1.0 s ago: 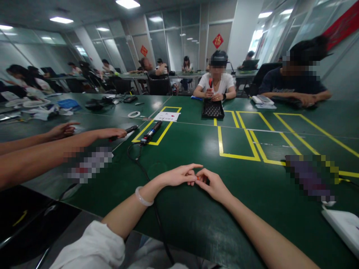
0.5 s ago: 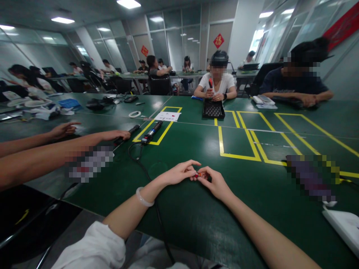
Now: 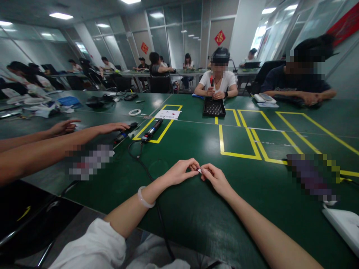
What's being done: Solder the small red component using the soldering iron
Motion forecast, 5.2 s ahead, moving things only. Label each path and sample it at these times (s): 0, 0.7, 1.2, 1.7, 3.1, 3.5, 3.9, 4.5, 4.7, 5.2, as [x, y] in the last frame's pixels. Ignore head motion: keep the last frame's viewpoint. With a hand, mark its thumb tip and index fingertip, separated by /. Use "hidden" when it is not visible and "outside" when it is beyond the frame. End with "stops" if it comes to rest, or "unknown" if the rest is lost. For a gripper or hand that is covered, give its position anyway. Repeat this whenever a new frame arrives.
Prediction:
black and blue corded soldering tool: [151, 130] [151, 130] [151, 130] [153, 130] [201, 159] [202, 158] [201, 155] [165, 131] [156, 128] [156, 128]
left hand: [199, 173]/[200, 170] [198, 172]/[198, 170] [185, 156]/[187, 151] [149, 144]/[150, 135] [194, 181]/[199, 163] [197, 178]/[199, 160] [198, 171]/[198, 155] [164, 141]/[161, 133] [156, 137]/[152, 130] [157, 133]/[153, 133]

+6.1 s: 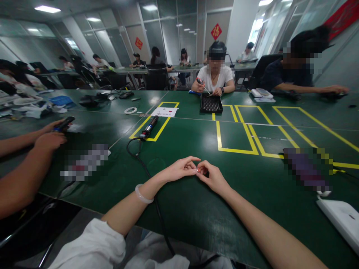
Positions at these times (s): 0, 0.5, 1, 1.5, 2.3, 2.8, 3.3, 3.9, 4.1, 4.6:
black and blue corded soldering tool: [149, 127] [149, 127] [149, 127] [149, 127] [149, 127] [150, 127] [152, 130] [184, 148] [193, 153] [197, 155]
left hand: [198, 173]/[201, 163] [196, 168]/[197, 166] [196, 170]/[197, 168] [194, 170]/[197, 167] [192, 166]/[196, 161] [151, 138]/[148, 128] [152, 143]/[151, 135] [183, 166]/[183, 151] [190, 172]/[193, 154] [192, 176]/[196, 157]

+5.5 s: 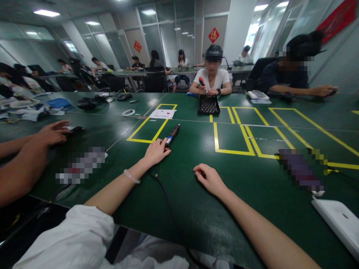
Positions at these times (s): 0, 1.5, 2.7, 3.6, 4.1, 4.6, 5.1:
black and blue corded soldering tool: [171, 137] [145, 130] [145, 130] [147, 129] [160, 137] [185, 153] [191, 157]
left hand: [170, 150]/[167, 139] [194, 172]/[200, 163] [193, 171]/[194, 169] [143, 142]/[143, 132] [161, 151]/[158, 141] [185, 173]/[185, 158] [189, 180]/[192, 162]

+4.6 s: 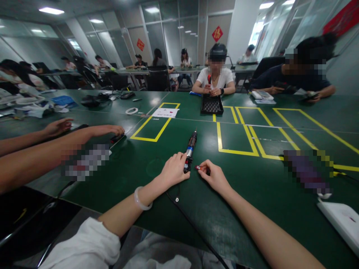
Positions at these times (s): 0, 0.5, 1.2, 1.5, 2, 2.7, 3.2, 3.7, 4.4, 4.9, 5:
black and blue corded soldering tool: [190, 152] [196, 156] [193, 151] [173, 138] [150, 126] stops
left hand: [188, 172]/[188, 156] [192, 179]/[195, 161] [191, 168]/[189, 152] [172, 151]/[169, 139] [149, 136]/[145, 130] [176, 142]/[178, 142] [196, 172]/[201, 160] [196, 172]/[201, 162] [183, 155]/[185, 152] [144, 141]/[144, 132] [144, 141]/[145, 132]

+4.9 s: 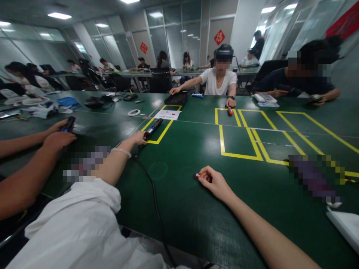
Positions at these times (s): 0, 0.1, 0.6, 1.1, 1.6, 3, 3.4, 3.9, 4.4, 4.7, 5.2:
black and blue corded soldering tool: [152, 130] [152, 130] [161, 136] [190, 153] [201, 161] [169, 137] [154, 130] [151, 128] [150, 131] stops
small red component: [197, 176] [196, 176] [196, 175] [199, 172] [199, 174] hidden hidden hidden [191, 161] [198, 178] [199, 175]
left hand: [146, 143]/[147, 134] [146, 143]/[147, 134] [162, 150]/[159, 141] [188, 173]/[188, 158] [195, 184]/[198, 166] [168, 149]/[164, 139] [153, 140]/[149, 132] [149, 138]/[145, 135] [191, 159]/[195, 158] [201, 176]/[205, 168] [199, 173]/[204, 166]

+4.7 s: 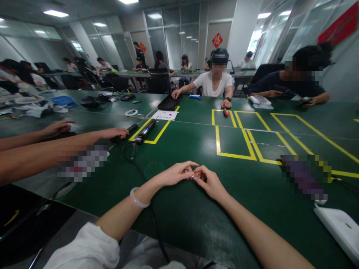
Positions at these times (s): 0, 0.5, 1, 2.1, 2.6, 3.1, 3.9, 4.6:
black and blue corded soldering tool: [146, 131] [146, 131] [146, 131] [147, 131] [167, 146] [196, 161] [196, 156] [154, 130]
small red component: [192, 177] [194, 174] [197, 171] [192, 174] [191, 174] [193, 175] [191, 171] hidden
left hand: [195, 174]/[200, 167] [194, 172]/[198, 165] [195, 174]/[196, 171] [145, 144]/[144, 135] [168, 161]/[166, 149] [190, 182]/[196, 163] [193, 173]/[194, 157] [154, 139]/[150, 131]
right hand: [194, 178]/[194, 175] [195, 175]/[196, 174] [198, 169]/[198, 174] [193, 176]/[195, 175] [193, 177]/[194, 176] [196, 179]/[197, 178] [198, 174]/[197, 175] [198, 176]/[195, 175]

